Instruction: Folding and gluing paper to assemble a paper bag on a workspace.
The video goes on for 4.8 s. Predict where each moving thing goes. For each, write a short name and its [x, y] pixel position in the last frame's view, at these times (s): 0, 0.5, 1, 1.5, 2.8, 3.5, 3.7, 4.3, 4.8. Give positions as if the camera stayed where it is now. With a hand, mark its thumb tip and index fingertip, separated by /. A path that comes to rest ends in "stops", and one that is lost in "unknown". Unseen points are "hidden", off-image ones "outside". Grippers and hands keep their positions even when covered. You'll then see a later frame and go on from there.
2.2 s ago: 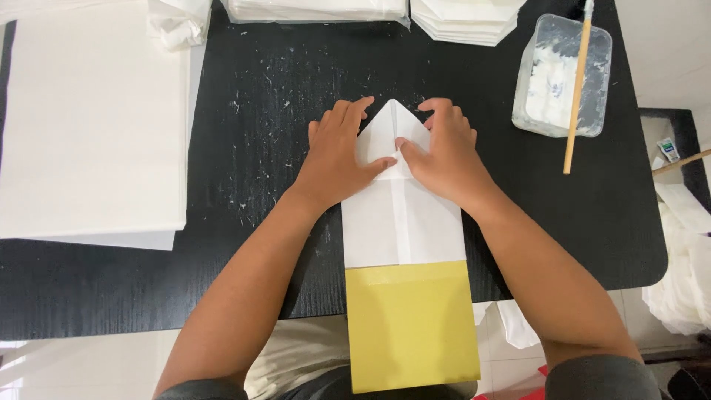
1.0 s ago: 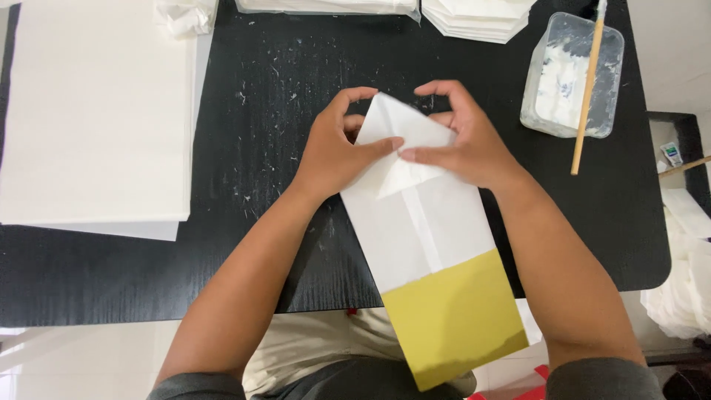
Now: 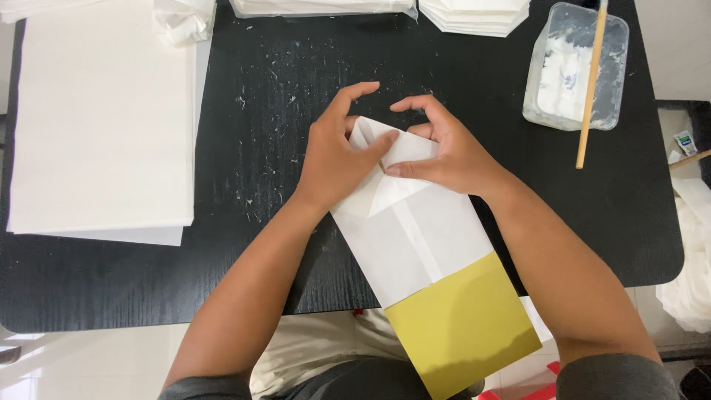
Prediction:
white paper bag with yellow card insert: [428, 259] [428, 259] [429, 253] [428, 254] [432, 233] [429, 235] [428, 233] [427, 234] [426, 226]
left hand: [388, 140]/[376, 86] [386, 141]/[381, 90] [385, 141]/[381, 82] [386, 148]/[403, 104] [411, 155]/[409, 143] [405, 156]/[406, 136] [406, 155]/[410, 140] [408, 155]/[407, 136] [396, 133]/[373, 98]
right hand: [392, 176]/[392, 109] [392, 177]/[393, 110] [400, 163]/[404, 98] [399, 158]/[404, 97] [422, 117]/[438, 79] [415, 126]/[435, 82] [423, 116]/[436, 81] [420, 118]/[435, 83] [421, 120]/[442, 78]

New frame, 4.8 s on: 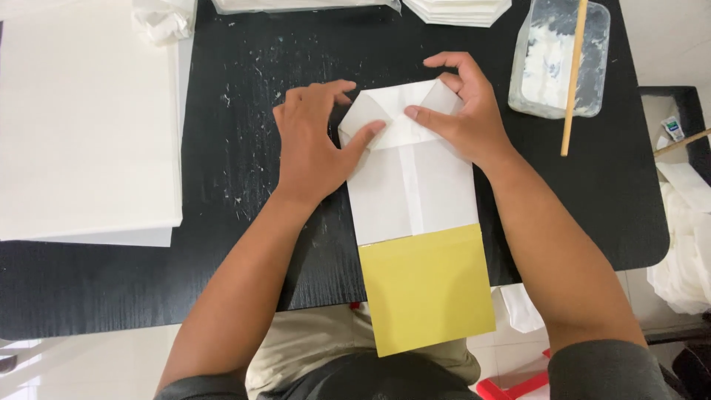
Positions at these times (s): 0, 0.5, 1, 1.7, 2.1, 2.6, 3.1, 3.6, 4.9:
white paper bag with yellow card insert: [414, 219] [413, 234] [414, 237] [413, 237] [412, 236] [412, 236] [419, 254] [419, 245] [404, 229]
left hand: [381, 127]/[357, 92] [351, 104]/[368, 118] [383, 134]/[373, 100] [385, 138]/[375, 98] [357, 110]/[374, 106] [374, 124]/[376, 113] [366, 140]/[375, 139] [381, 149]/[380, 123] [377, 137]/[370, 103]
right hand: [406, 113]/[425, 71] [391, 132]/[403, 87] [392, 128]/[402, 86] [394, 133]/[400, 90] [392, 136]/[399, 90] [394, 136]/[397, 88] [385, 166]/[382, 105] [386, 154]/[385, 93] [412, 106]/[406, 80]

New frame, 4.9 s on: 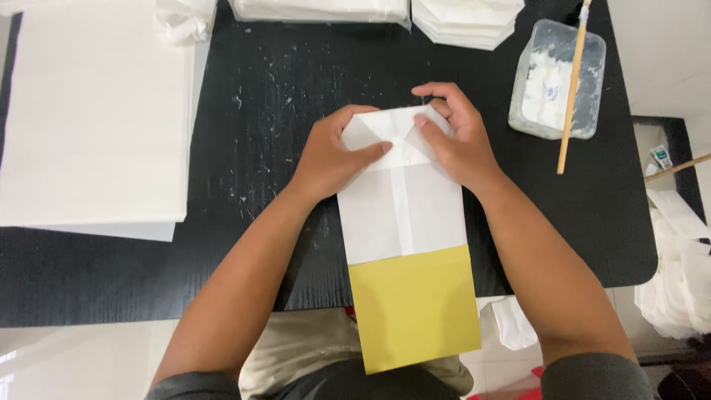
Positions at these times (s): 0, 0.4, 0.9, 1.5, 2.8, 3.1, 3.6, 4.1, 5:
white paper bag with yellow card insert: [407, 238] [407, 241] [406, 240] [406, 243] [404, 247] [405, 250] [406, 250] [399, 220] [385, 246]
left hand: [386, 147]/[380, 114] [389, 137]/[383, 108] [360, 117]/[373, 111] [383, 141]/[377, 121] [385, 151]/[378, 119] [382, 142]/[379, 123] [381, 143]/[378, 126] [384, 157]/[376, 107] [367, 127]/[354, 130]
right hand: [420, 120]/[415, 95] [405, 132]/[414, 95] [407, 127]/[413, 96] [415, 128]/[415, 100] [403, 133]/[410, 101] [401, 140]/[407, 105] [399, 146]/[408, 107] [420, 116]/[438, 90] [405, 143]/[410, 117]

